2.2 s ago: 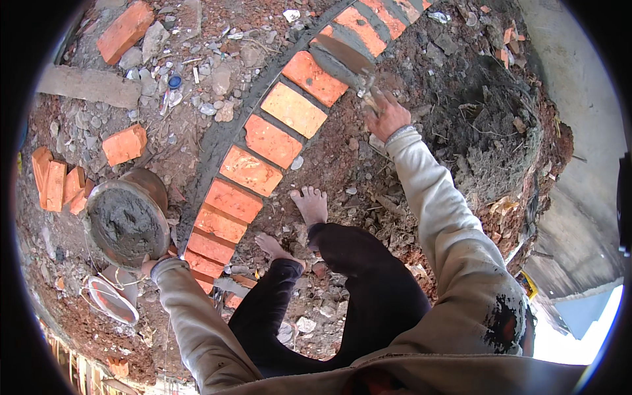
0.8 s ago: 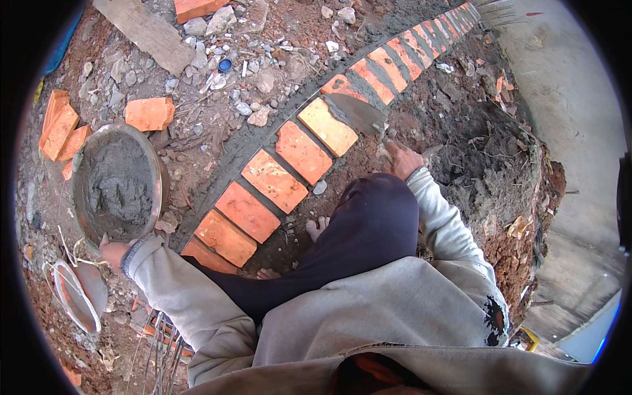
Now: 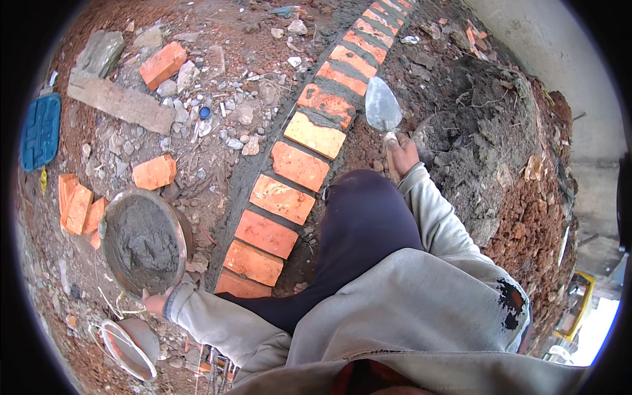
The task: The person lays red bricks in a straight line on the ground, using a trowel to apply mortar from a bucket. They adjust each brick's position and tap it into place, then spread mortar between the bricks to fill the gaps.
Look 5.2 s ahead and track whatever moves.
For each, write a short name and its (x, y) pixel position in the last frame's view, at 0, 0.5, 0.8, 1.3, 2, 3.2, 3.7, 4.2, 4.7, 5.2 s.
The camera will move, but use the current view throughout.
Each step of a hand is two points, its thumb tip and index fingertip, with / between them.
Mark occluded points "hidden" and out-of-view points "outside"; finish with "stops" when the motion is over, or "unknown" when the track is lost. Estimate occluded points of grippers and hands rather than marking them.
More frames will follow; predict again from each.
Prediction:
steel trowel with wooden handle: (384, 114) (369, 133) (358, 136) (333, 141) (338, 119) (337, 118) (342, 112) (347, 137) (345, 116) (353, 124)
right hand: (386, 138)/(384, 137) (371, 151)/(366, 153) (381, 175)/(372, 167) (366, 188)/(361, 167) (365, 162)/(365, 147) (366, 159)/(364, 138) (364, 158)/(363, 140) (356, 164)/(354, 167) (370, 157)/(364, 141) (372, 167)/(372, 147)

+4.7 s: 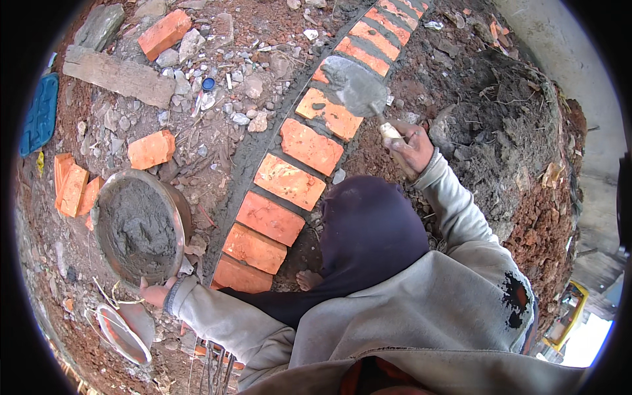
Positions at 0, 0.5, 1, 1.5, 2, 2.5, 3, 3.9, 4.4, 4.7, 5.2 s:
steel trowel with wooden handle: (362, 95) (370, 104) (454, 132) (423, 182) (421, 173) (421, 170) (422, 169) (423, 169) (436, 158) (420, 157) (428, 177)
left hand: (139, 279)/(143, 274) (143, 273)/(141, 274) (126, 271)/(118, 287) (336, 137)/(318, 104) (339, 136)/(315, 102) (337, 136)/(313, 101) stops
right hand: (387, 142)/(381, 124) (387, 152)/(388, 131) (402, 140)/(406, 133) (407, 156)/(406, 151) (404, 151)/(402, 146) (403, 150)/(402, 144) (403, 148)/(402, 143) (404, 149)/(404, 144) (410, 138)/(409, 130) (393, 138)/(390, 128) (404, 153)/(403, 147)

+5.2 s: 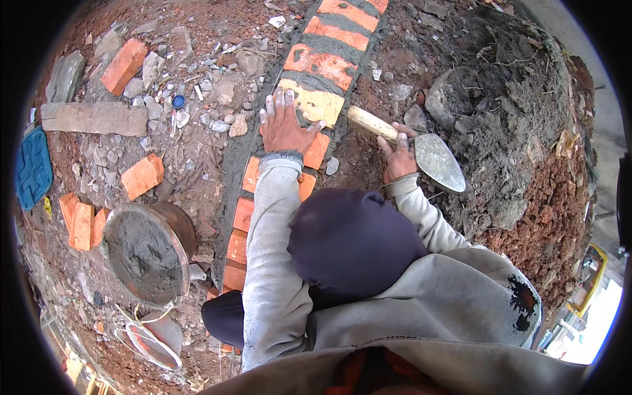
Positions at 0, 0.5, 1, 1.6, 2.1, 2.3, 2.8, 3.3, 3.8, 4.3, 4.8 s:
steel trowel with wooden handle: (428, 156) (419, 141) (360, 90) (328, 88) (329, 84) (328, 87) (351, 115) (316, 118) (315, 131) (311, 111) (341, 76)
right hand: (398, 132)/(396, 126) (385, 123)/(381, 114) (380, 129)/(381, 119) (371, 139)/(367, 109) (374, 137)/(367, 108) (374, 136)/(367, 109) (365, 159)/(367, 147) (351, 158)/(345, 142) (360, 187)/(352, 155) (354, 156)/(353, 131) (364, 84)/(367, 89)

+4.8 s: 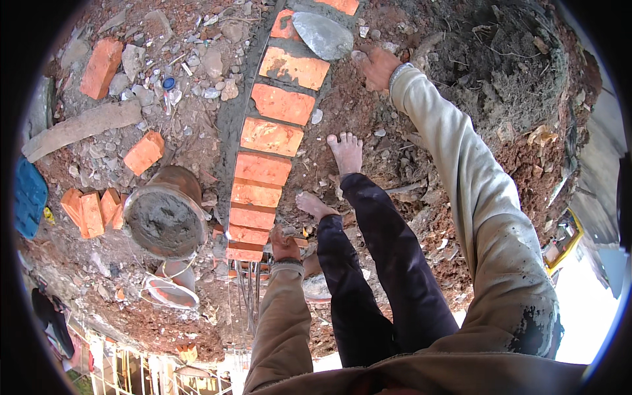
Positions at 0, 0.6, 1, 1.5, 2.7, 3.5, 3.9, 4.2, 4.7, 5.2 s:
steel trowel with wooden handle: (329, 39) (336, 38) (334, 66) (359, 44) (362, 53) (378, 45) (359, 50) (351, 59) (188, 202) (187, 219)
left hand: (290, 237)/(280, 224) (288, 234)/(282, 220) (288, 238)/(283, 227) (294, 245)/(293, 236) (296, 254)/(292, 244) (302, 257)/(297, 248) (299, 260)/(296, 252) (299, 260)/(294, 253) (176, 251)/(179, 240) (198, 236)/(193, 240)
right hand: (351, 51)/(354, 50) (349, 60)/(357, 58) (349, 83)/(354, 90) (354, 74)/(363, 78) (370, 65)/(355, 77) (384, 74)/(392, 63) (378, 95)/(385, 79) (377, 104)/(383, 87) (249, 199)/(226, 184) (206, 208)/(196, 202)

